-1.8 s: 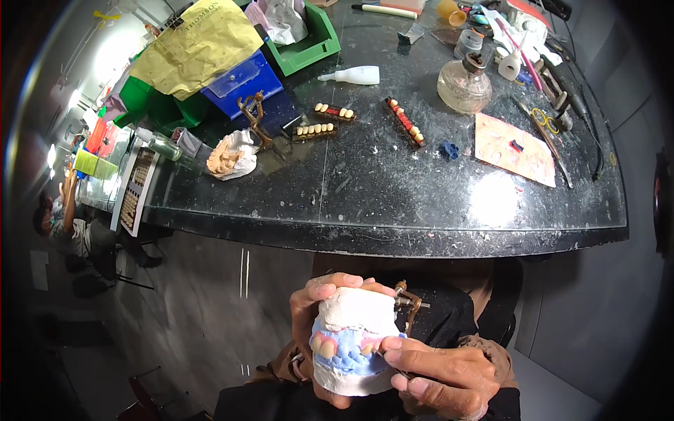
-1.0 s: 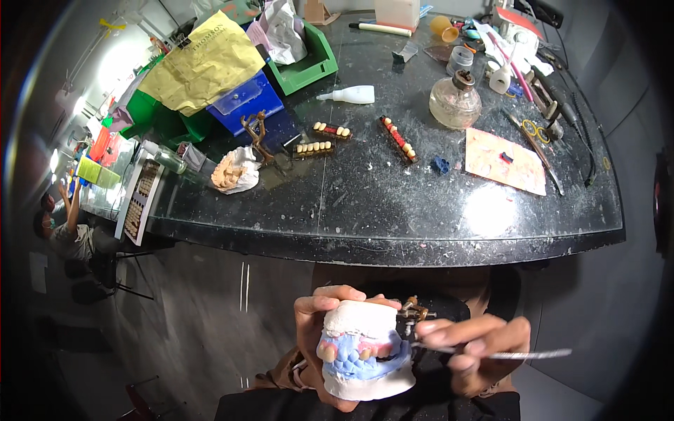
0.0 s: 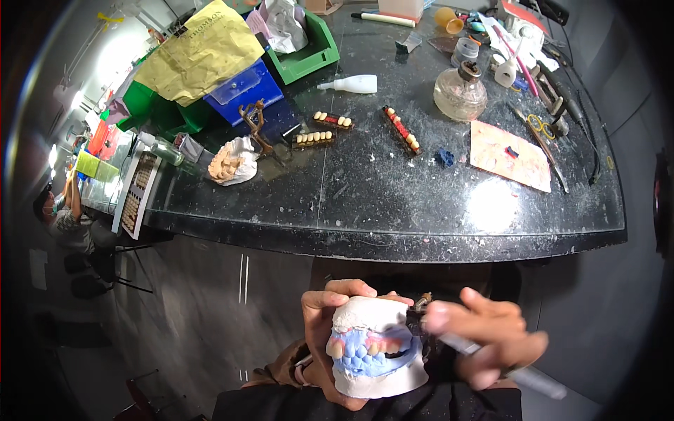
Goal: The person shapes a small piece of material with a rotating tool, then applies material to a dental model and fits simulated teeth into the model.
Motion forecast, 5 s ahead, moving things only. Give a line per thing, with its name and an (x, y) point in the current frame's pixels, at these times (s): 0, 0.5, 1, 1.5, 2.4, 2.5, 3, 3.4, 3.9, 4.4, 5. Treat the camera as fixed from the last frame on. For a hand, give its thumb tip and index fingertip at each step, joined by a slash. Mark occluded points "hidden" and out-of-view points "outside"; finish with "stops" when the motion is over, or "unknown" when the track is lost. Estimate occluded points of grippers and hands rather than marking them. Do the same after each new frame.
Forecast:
white and blue dental model on a metal articulator: (374, 347) (381, 342) (380, 349) (370, 353) (375, 356) (370, 354) (367, 372) (372, 384) (370, 384) (365, 380) (364, 379)
flat metal wax knife: (495, 363) (532, 152) (511, 337) (478, 379) (489, 374) (481, 373) (535, 327) (502, 363) (449, 371) (445, 379) (455, 375)
left hand: (365, 404)/(338, 294) (387, 387)/(341, 297) (377, 354)/(356, 300) (370, 383)/(341, 304) (362, 356)/(347, 307) (363, 361)/(341, 306) (289, 387)/(393, 310) (324, 388)/(421, 344) (345, 373)/(419, 371) (334, 365)/(409, 372) (332, 361)/(402, 372)
right hand: (468, 378)/(481, 352) (540, 173)/(547, 172) (480, 360)/(474, 347) (421, 384)/(427, 365) (419, 386)/(432, 368) (414, 379)/(425, 360) (536, 331)/(531, 314) (467, 383)/(471, 376) (414, 400)/(439, 388) (410, 411)/(428, 397) (413, 400)/(431, 387)

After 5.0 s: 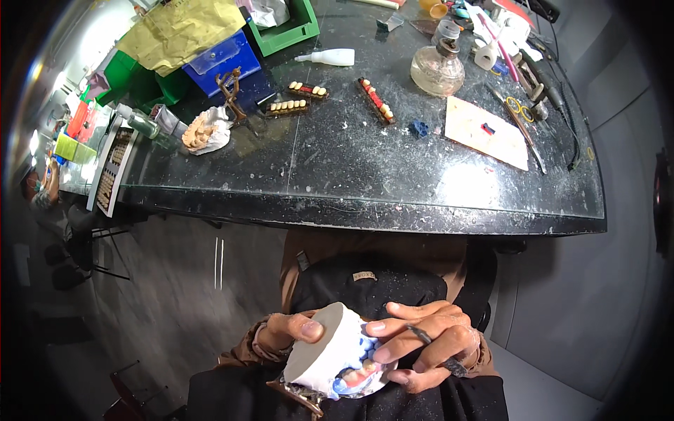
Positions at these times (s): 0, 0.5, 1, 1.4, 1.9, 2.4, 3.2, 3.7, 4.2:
white and blue dental model on a metal articulator: (337, 354) (337, 353) (332, 360) (333, 355) (348, 335) (355, 328) (352, 326) stops
flat metal wax knife: (434, 349) (420, 376) (430, 360) (469, 358) (494, 332) (449, 378) (412, 365) (401, 361) (397, 362)
left hand: (302, 333)/(377, 348) (303, 330)/(374, 349) (309, 325)/(374, 350) (317, 313)/(388, 350) (319, 364)/(371, 277) (335, 385)/(326, 275) (348, 389)/(313, 279) (341, 391)/(313, 283) (342, 393)/(312, 289)
right hand: (390, 377)/(409, 363) (386, 378)/(400, 378) (377, 397)/(406, 378) (443, 368)/(450, 351) (464, 342)/(482, 327) (406, 368)/(411, 363) (404, 364)/(411, 360) stops

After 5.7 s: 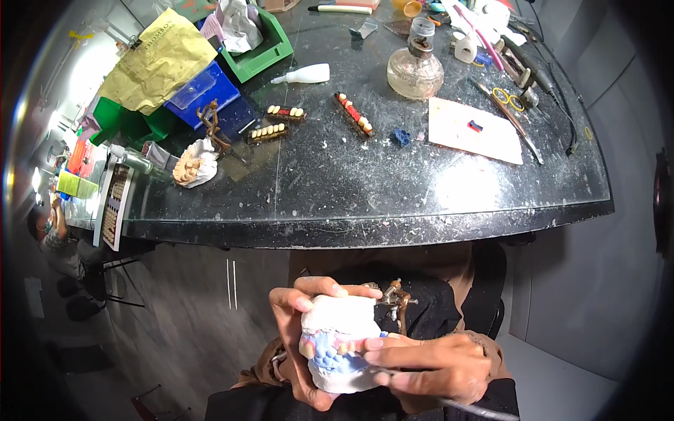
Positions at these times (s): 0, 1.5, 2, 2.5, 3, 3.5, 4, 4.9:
white and blue dental model on a metal articulator: (341, 343) (343, 356) (341, 356) (336, 355) (344, 362) (343, 360) stops
flat metal wax knife: (442, 400) (463, 371) (462, 362) (466, 358) (470, 344) (467, 340) (466, 350) (464, 384)
left hand: (343, 405)/(304, 301) (323, 394)/(344, 299) (323, 395)/(340, 299) (313, 387)/(344, 294) (294, 372)/(376, 303) (292, 371)/(375, 301) (295, 373)/(371, 302) (306, 399)/(336, 295)
right hand: (387, 377)/(399, 377) (401, 372)/(433, 361) (402, 379)/(427, 359) (407, 376)/(431, 357) (402, 372)/(431, 350) (399, 370)/(427, 352) (395, 371)/(427, 357) (405, 382)/(432, 371)

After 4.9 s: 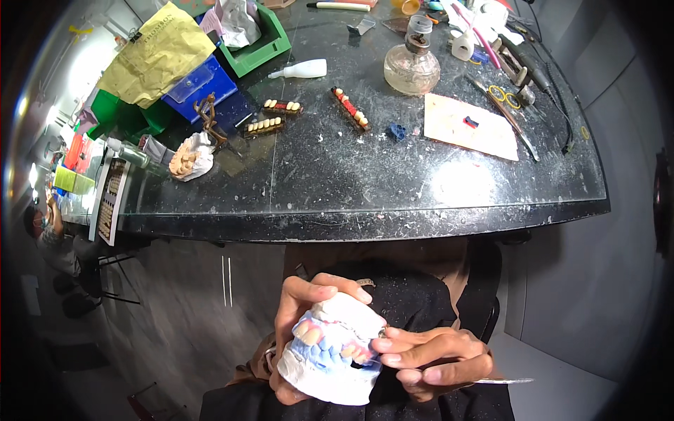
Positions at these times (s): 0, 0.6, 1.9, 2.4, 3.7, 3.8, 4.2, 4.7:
white and blue dental model on a metal articulator: (333, 349) (330, 353) (350, 355) (351, 351) (391, 373) (392, 374) (397, 378) (404, 379)
flat metal wax knife: (458, 379) (457, 382) (508, 313) (450, 345) (474, 377) (473, 376) (475, 376) hidden
small artificial tooth: hidden hidden (363, 356) (361, 348) (398, 371) (399, 371) (407, 377) (418, 376)
left hand: (299, 393)/(328, 288) (328, 404)/(305, 305) (326, 408)/(326, 306) (340, 373)/(321, 309) (372, 364)/(391, 333) (375, 364)/(393, 332) (385, 369)/(398, 339) (386, 376)/(399, 338)
right hand: (399, 377)/(425, 365) (388, 377)/(410, 371) (519, 317)/(508, 298) (394, 403)/(414, 352) (406, 369)/(420, 390) (407, 366)/(422, 387) (428, 373)/(445, 384) (406, 361)/(453, 370)

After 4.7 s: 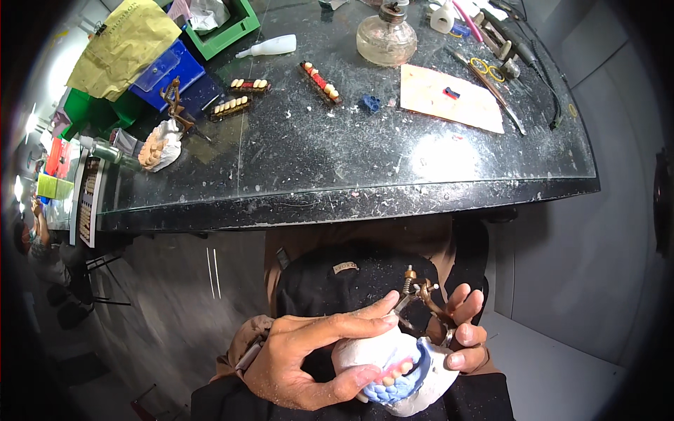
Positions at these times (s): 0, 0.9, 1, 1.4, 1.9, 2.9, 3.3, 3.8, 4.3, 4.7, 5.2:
white and blue dental model on a metal articulator: (392, 370) (371, 361) (358, 363) (341, 354) (306, 342) (308, 349) (311, 347) (303, 337) (234, 166) (238, 143) (238, 143)
flat metal wax knife: hidden hidden hidden (528, 129) (469, 100) stops
small artificial tooth: (406, 367) (384, 354) (370, 357) (356, 348) hidden hidden hidden (402, 326) (451, 296) (439, 309) (383, 326)
left hand: (370, 369)/(383, 326) (363, 417)/(384, 299) (356, 418)/(377, 300) (345, 406)/(355, 283) (382, 384)/(274, 265) (371, 385)/(216, 240) (365, 385)/(225, 233) (338, 376)/(185, 232) (252, 198)/(217, 102) (286, 220)/(202, 134) (370, 335)/(268, 172)
right hand: (393, 350)/(444, 359) (431, 390)/(448, 371) (450, 387)/(471, 356) (523, 105)/(524, 85) (359, 361)/(348, 331) (373, 358)/(353, 334) (363, 346)/(351, 323) (393, 322)/(405, 304) (442, 293)/(460, 266) (430, 303)/(452, 278) (380, 317)/(392, 304)

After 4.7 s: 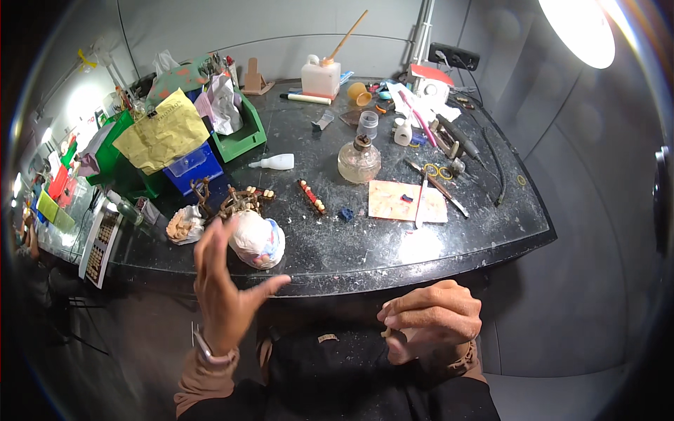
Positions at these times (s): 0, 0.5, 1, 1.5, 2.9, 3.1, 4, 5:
gray rotary handpiece with coiled cord: (460, 139) (460, 139) (460, 139) (460, 139) (434, 323) stops
small artificial tooth: (386, 334) (353, 345) (343, 341) (322, 330) (367, 355) (365, 353) (364, 341) (370, 347)
left hand: (288, 292)/(245, 233) (346, 355)/(285, 259) (338, 346)/(251, 262) (331, 329)/(229, 256) (279, 406)/(291, 309) (334, 390)/(269, 309) (372, 359)/(260, 305) (364, 363)/(231, 318)
right hand: (381, 331)/(391, 315) (353, 345)/(357, 331) (347, 343)/(348, 329) (441, 173)/(437, 168) (378, 366)/(420, 332) (375, 364)/(418, 333) (375, 362)/(414, 333) (378, 357)/(415, 333)

